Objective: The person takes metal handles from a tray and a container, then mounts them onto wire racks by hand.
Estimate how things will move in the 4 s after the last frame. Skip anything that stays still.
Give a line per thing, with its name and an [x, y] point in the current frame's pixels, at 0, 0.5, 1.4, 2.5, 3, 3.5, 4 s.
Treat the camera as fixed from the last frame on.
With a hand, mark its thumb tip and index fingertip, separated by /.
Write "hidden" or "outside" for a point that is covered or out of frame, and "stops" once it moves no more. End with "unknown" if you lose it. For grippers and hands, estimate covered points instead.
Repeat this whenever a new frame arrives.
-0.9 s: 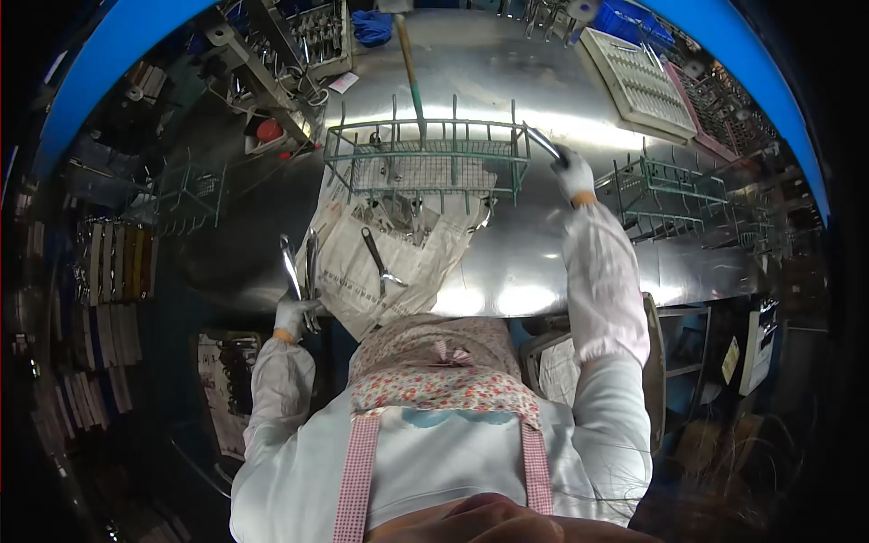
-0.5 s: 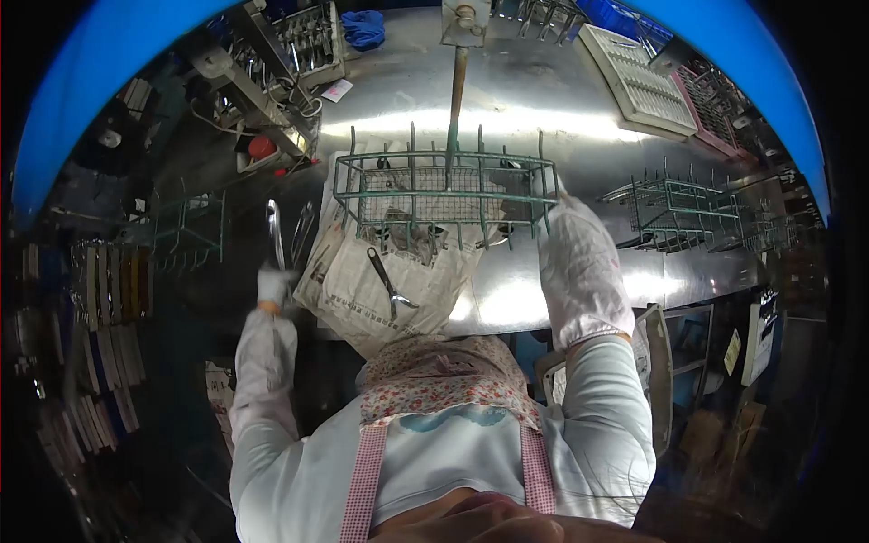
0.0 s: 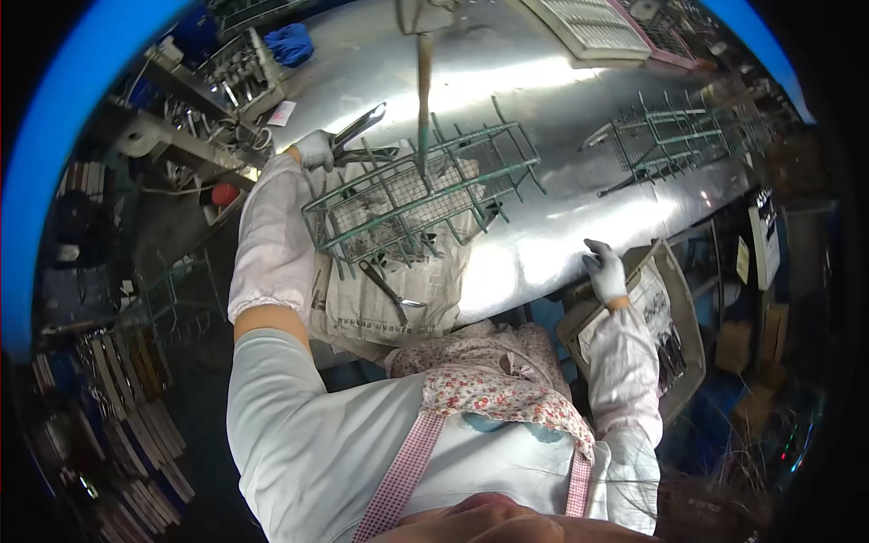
bunch of shiny metal handles: [353, 140] [498, 225] [670, 367] [659, 345] [447, 353] [267, 347] [249, 345]
left hand: [329, 172]/[334, 158] [360, 185]/[358, 170] [654, 378]/[660, 363] [654, 365]/[640, 363] [458, 373]/[453, 363] [289, 364]/[297, 356] [263, 350]/[274, 353]
right hand: [586, 258]/[587, 240] [636, 383]/[641, 376] [657, 391]/[657, 385] [647, 350]/[651, 341] [658, 334]/[660, 335] [607, 341]/[612, 331] [594, 342]/[598, 332]

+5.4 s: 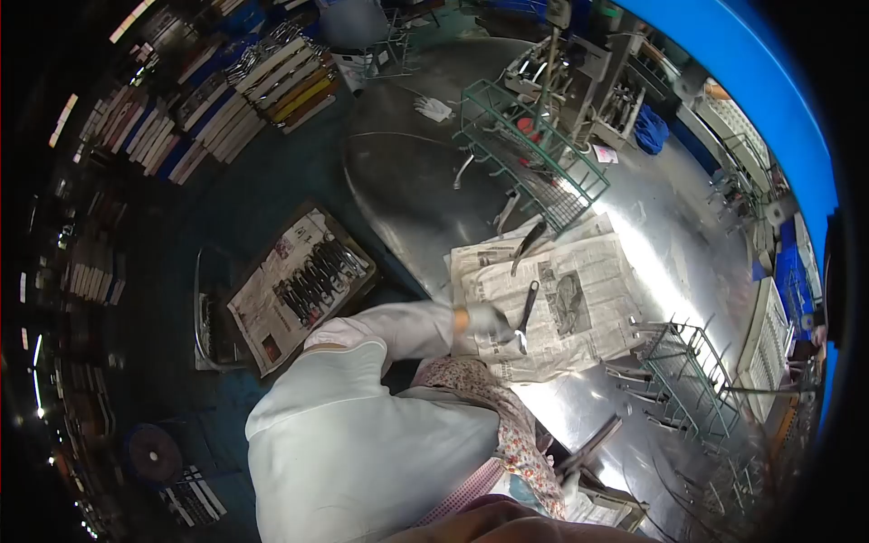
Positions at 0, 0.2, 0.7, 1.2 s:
shiny metal handle: [592, 445] [595, 413] [611, 465] outside
left hand: [512, 329]/[500, 329] [568, 436]/[573, 426] [582, 486]/[575, 483] outside
right hand: [562, 466]/[569, 463] [563, 450]/[574, 441] outside outside

